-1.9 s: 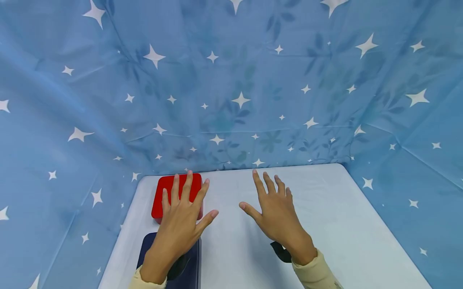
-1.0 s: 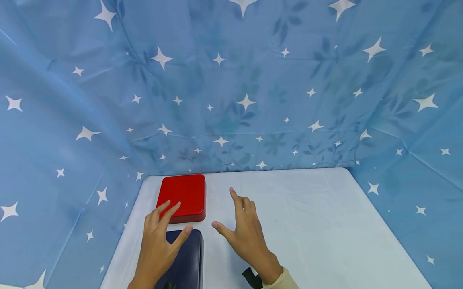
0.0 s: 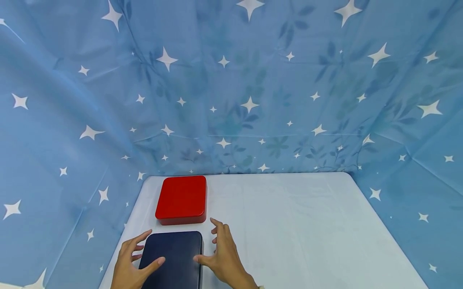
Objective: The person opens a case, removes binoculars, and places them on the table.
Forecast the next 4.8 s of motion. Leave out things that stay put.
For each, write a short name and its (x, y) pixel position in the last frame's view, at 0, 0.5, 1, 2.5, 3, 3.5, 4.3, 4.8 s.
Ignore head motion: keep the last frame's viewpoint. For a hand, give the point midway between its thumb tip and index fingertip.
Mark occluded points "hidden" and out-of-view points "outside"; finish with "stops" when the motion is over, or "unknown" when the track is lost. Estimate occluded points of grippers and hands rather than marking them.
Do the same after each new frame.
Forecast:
dark blue tin lid: (170, 263) (169, 263) (168, 263) (195, 252) (216, 253) (235, 255) (251, 258) (252, 260)
left hand: (161, 244) (155, 255) (154, 260) (179, 246) (199, 246) (217, 248) (235, 253) (236, 257)
right hand: (205, 238) (200, 252) (197, 257) (223, 243) (244, 246) (261, 249) (278, 254) (278, 258)

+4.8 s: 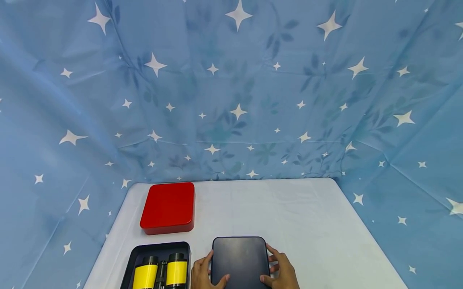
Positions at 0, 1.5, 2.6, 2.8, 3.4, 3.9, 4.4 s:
left hand: (224, 265) (213, 257) (156, 267) (157, 269) (159, 276) (161, 280) unknown
right hand: (267, 264) (238, 251) (179, 259) (173, 264) (165, 276) stops

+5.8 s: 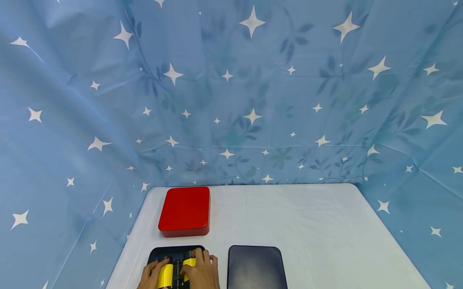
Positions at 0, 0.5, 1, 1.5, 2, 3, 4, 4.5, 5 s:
yellow and black binoculars: (177, 275) (174, 271) (178, 269) (182, 269) (188, 267) (213, 265) (253, 269) (267, 272) (278, 274)
left hand: (177, 274) (171, 269) (174, 268) (175, 268) (180, 266) (206, 262) (246, 268) (261, 270) (271, 270)
right hand: (179, 283) (178, 281) (185, 276) (192, 267) (204, 262) (233, 261) (272, 265) (287, 269) (300, 271)

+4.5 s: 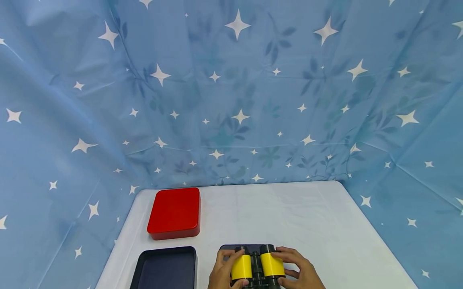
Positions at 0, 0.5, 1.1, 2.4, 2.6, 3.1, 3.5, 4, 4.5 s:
yellow and black binoculars: (257, 268) (267, 270) (281, 271) (307, 272) stops
left hand: (251, 266) (261, 267) (275, 266) (302, 269) (304, 269) (307, 267) (306, 266) (290, 251) (266, 235)
right hand: (276, 264) (288, 266) (302, 268) (329, 270) (331, 271) (334, 272) (330, 267) (311, 246) (280, 228)

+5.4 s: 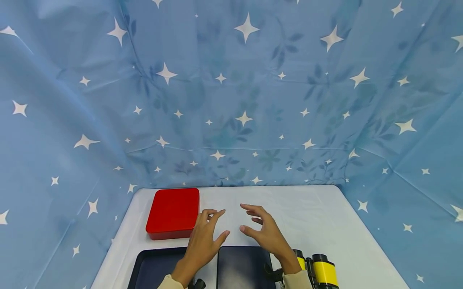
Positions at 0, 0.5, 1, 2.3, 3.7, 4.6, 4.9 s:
left hand: (231, 222) (214, 214) (196, 209) (172, 203) (162, 211) stops
right hand: (244, 216) (227, 213) (212, 207) (193, 201) (193, 208) stops

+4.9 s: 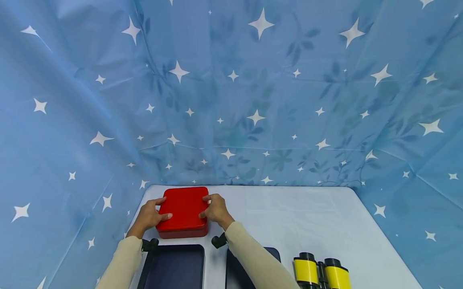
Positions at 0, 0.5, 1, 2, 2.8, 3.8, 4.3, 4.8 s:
red tin lid: (183, 209) (184, 207) (194, 202) (221, 201) (238, 207) (245, 212) stops
left hand: (170, 208) (171, 206) (182, 201) (209, 200) (227, 205) (234, 211) (235, 214) (234, 215)
right hand: (204, 208) (205, 206) (215, 203) (242, 204) (259, 210) (264, 215) stops

